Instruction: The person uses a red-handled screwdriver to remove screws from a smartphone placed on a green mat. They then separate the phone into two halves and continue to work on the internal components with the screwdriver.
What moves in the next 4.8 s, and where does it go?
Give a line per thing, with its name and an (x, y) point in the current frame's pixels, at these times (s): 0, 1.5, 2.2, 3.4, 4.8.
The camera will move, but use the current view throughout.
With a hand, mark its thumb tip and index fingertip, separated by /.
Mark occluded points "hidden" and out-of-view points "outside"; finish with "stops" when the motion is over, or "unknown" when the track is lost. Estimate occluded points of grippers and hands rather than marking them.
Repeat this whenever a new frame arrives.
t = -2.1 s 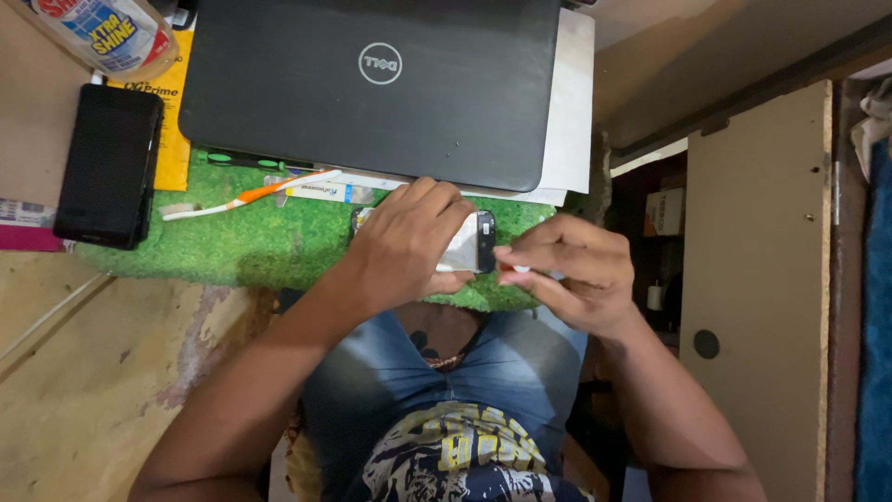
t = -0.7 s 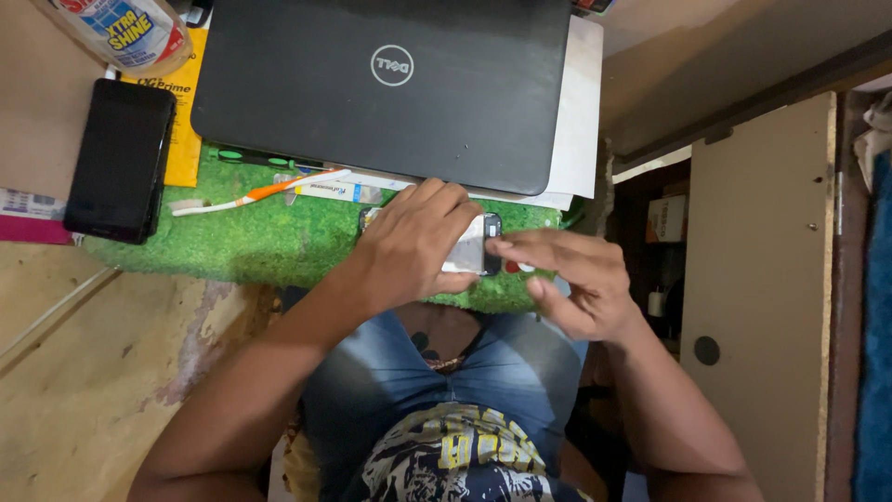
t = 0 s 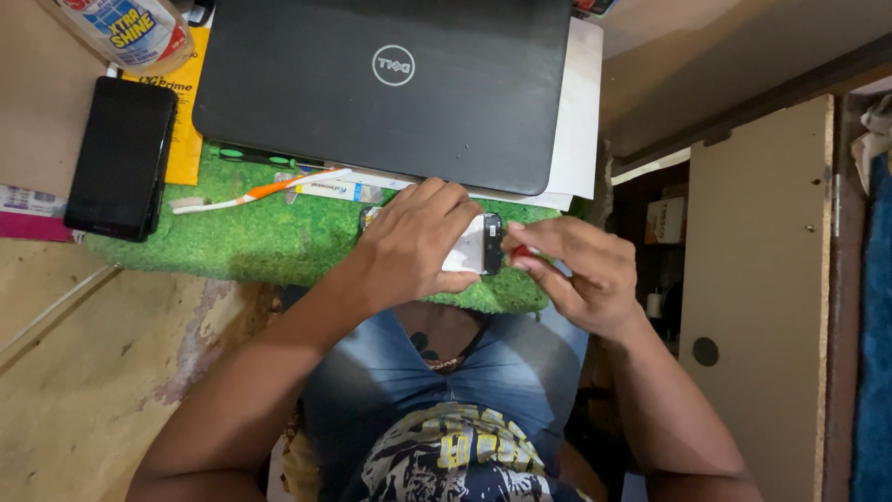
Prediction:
red-handled screwdriver: (519, 254) (510, 261) (510, 263) (510, 265) (560, 236)
left hand: (466, 283)/(478, 209) (466, 284)/(478, 210) (467, 282)/(478, 209) (478, 285)/(480, 257) (481, 275)/(475, 278)
right hand: (518, 260)/(513, 225) (496, 265)/(504, 232) (503, 289)/(499, 247) (508, 286)/(503, 248) (576, 230)/(595, 207)

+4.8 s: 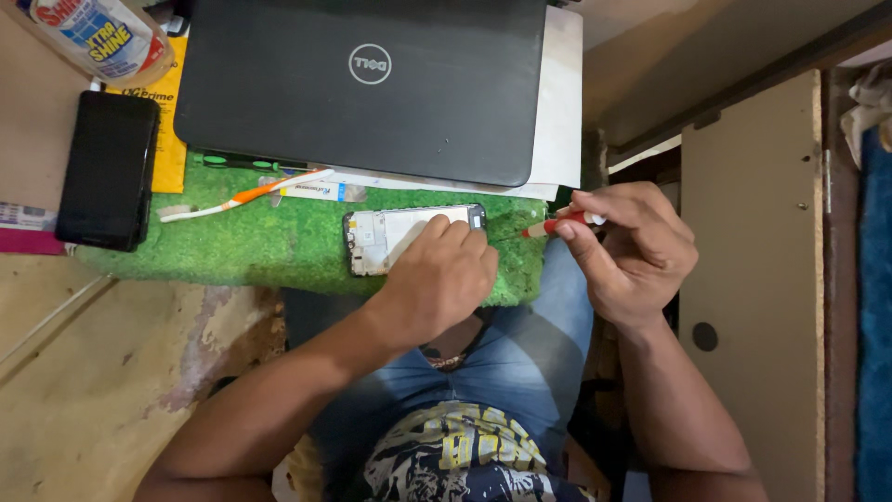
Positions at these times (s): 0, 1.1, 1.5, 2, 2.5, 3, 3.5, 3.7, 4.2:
red-handled screwdriver: (549, 226) (553, 220) (559, 220) (532, 231) (532, 232) (539, 229) (546, 224) stops
left hand: (474, 270)/(469, 272) (444, 189)/(429, 177) (424, 145)/(420, 135) (449, 188)/(439, 174) (470, 253)/(465, 231) (478, 267)/(469, 267) (478, 270)/(475, 266) (480, 273)/(477, 269) (483, 280)/(479, 270)
right hand: (564, 219)/(582, 195) (569, 213)/(588, 190) (567, 215)/(584, 191) (532, 232)/(539, 202) (522, 234)/(531, 204) (541, 223)/(554, 192) (554, 214)/(567, 186) stops

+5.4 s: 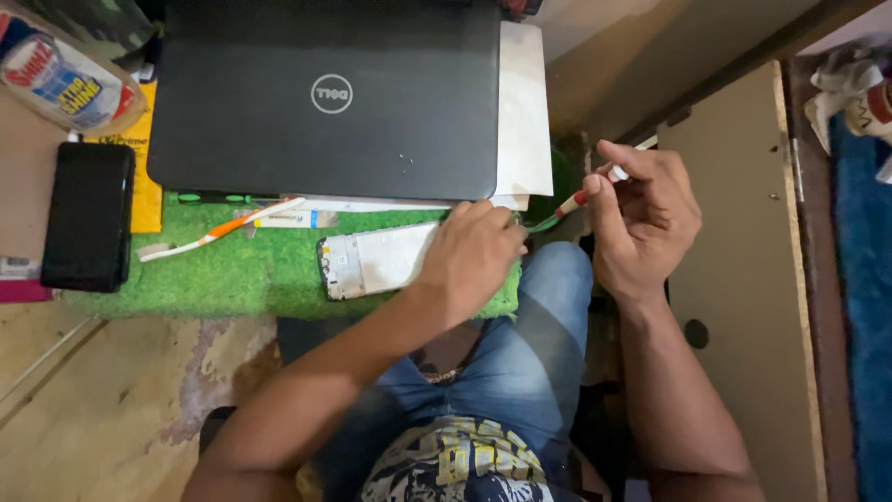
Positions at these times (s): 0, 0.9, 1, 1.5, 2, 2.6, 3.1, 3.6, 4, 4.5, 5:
red-handled screwdriver: (576, 201) (573, 201) (571, 203) (570, 203) (568, 204) (569, 202) (560, 206) (508, 222) (513, 216) (522, 211) (522, 210)
black-edged phone frame with silver plate: (390, 259) (390, 259) (390, 259) (390, 259) (390, 259) (390, 259) (390, 259) (390, 259) (411, 254) stops
left hand: (523, 253)/(515, 246) (515, 245)/(513, 241) (510, 245)/(512, 241) (508, 243)/(519, 221) (504, 235)/(506, 221) (507, 234)/(514, 209) (428, 187)/(435, 168) (390, 161)/(379, 145) (426, 293)/(411, 219) (421, 293)/(404, 227) (419, 280)/(405, 223)
right hand: (596, 174)/(607, 148) (593, 178)/(601, 156) (590, 178)/(599, 155) (587, 181)/(591, 158) (586, 180)/(595, 156) (584, 181)/(592, 155) (568, 189)/(574, 164) (510, 216)/(514, 189) (524, 208)/(528, 181) (530, 199)/(537, 172) (531, 197)/(535, 169)

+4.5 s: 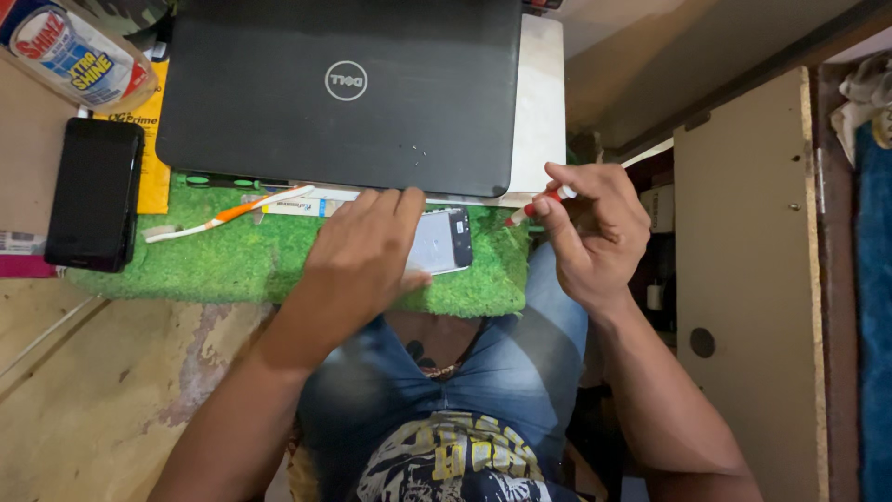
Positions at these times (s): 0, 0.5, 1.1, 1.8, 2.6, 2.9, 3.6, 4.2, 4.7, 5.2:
red-handled screwdriver: (532, 209) (533, 208) (533, 198) (495, 210) (492, 247) (480, 258) (482, 272) (461, 165) (483, 161) (461, 269)
black-edged phone frame with silver plate: (421, 244) (418, 244) (409, 233) (392, 228) (383, 249) (391, 252) (391, 254) (392, 243) (361, 216) (336, 114)
phone display panel with orange flex cable: hidden hidden (436, 252) (436, 252) (436, 252) (436, 252) (436, 252) (436, 252) (436, 252) (368, 247)
left hand: (426, 287)/(412, 219) (424, 274)/(413, 216) (415, 260)/(427, 239) (414, 261)/(422, 234) (386, 224)/(384, 202) (402, 231)/(398, 214) (403, 226)/(400, 213) (391, 212)/(399, 198) (347, 171)/(361, 173) (289, 105)/(299, 45)
right hand: (541, 197)/(550, 170) (543, 196)/(549, 167) (530, 206)/(546, 172) (505, 216)/(493, 189) (477, 251)/(465, 233) (477, 255)/(476, 234) (482, 278)/(487, 253) (458, 164)/(460, 145) (483, 167)/(461, 141) (436, 292)/(432, 215)

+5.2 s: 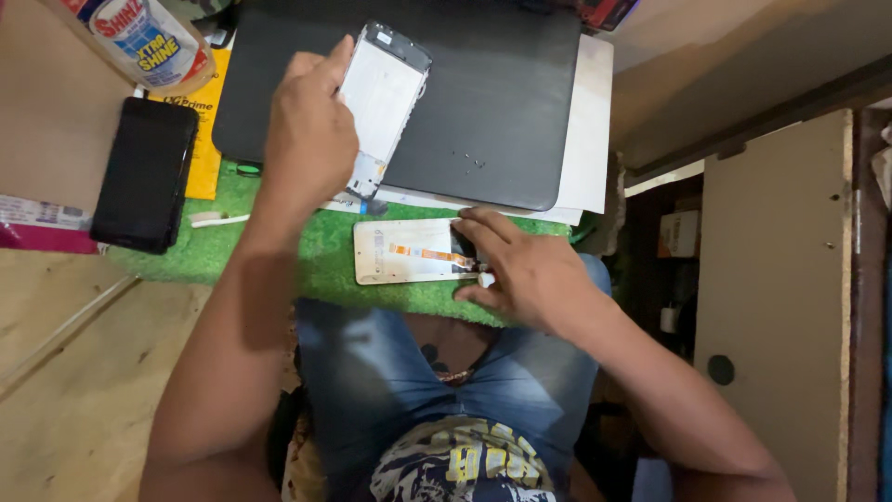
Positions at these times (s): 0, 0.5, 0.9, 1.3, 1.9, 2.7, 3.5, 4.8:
red-handled screwdriver: (486, 278) (523, 281) (558, 288) (573, 265) (554, 271) (521, 322) (596, 276) (556, 301)
black-edged phone frame with silver plate: (376, 113) (401, 130) stops
phone display panel with orange flex cable: (420, 251) (443, 264) (462, 295) (468, 274) (467, 293) (461, 305) (466, 306) (452, 313)
left hand: (332, 100)/(348, 42) (371, 110)/(352, 28) (447, 279)/(462, 251) (453, 277)/(456, 241) (463, 294)/(471, 251) (461, 293)/(481, 247) (484, 297)/(474, 251) (482, 283)/(480, 277)
right hand: (459, 298)/(462, 221) (490, 302)/(490, 227) (512, 318)/(505, 233) (514, 266)/(514, 221) (495, 275)/(509, 227) (510, 325)/(498, 306) (538, 276)/(534, 256) (501, 274)/(508, 258)

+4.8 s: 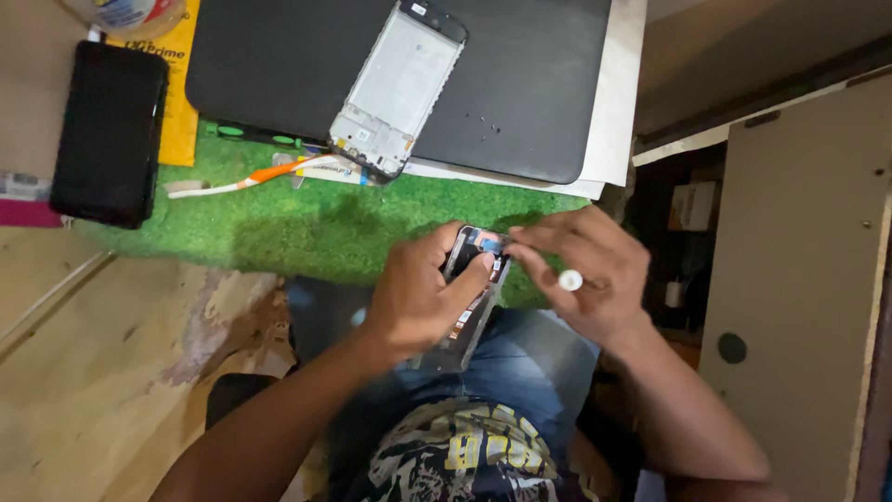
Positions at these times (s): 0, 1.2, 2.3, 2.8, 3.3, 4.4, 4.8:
red-handled screwdriver: (570, 280) (540, 267) (537, 276) (535, 287) (528, 296) (585, 251) (576, 266)
phone display panel with orange flex cable: (466, 298) (468, 305) (470, 305) (486, 282) (491, 287) (489, 307) (488, 307)
left hand: (491, 258)/(487, 252) (495, 272)/(481, 262) (496, 271)/(481, 257) (505, 296)/(494, 255) (495, 311)/(494, 268) (497, 294)/(490, 285) (515, 283)/(489, 292)
right hand: (511, 250)/(520, 233) (490, 251)/(498, 232) (492, 253)/(498, 233) (494, 276)/(510, 261) (487, 283)/(509, 267) (540, 260)/(542, 257) (534, 271)/(537, 267)

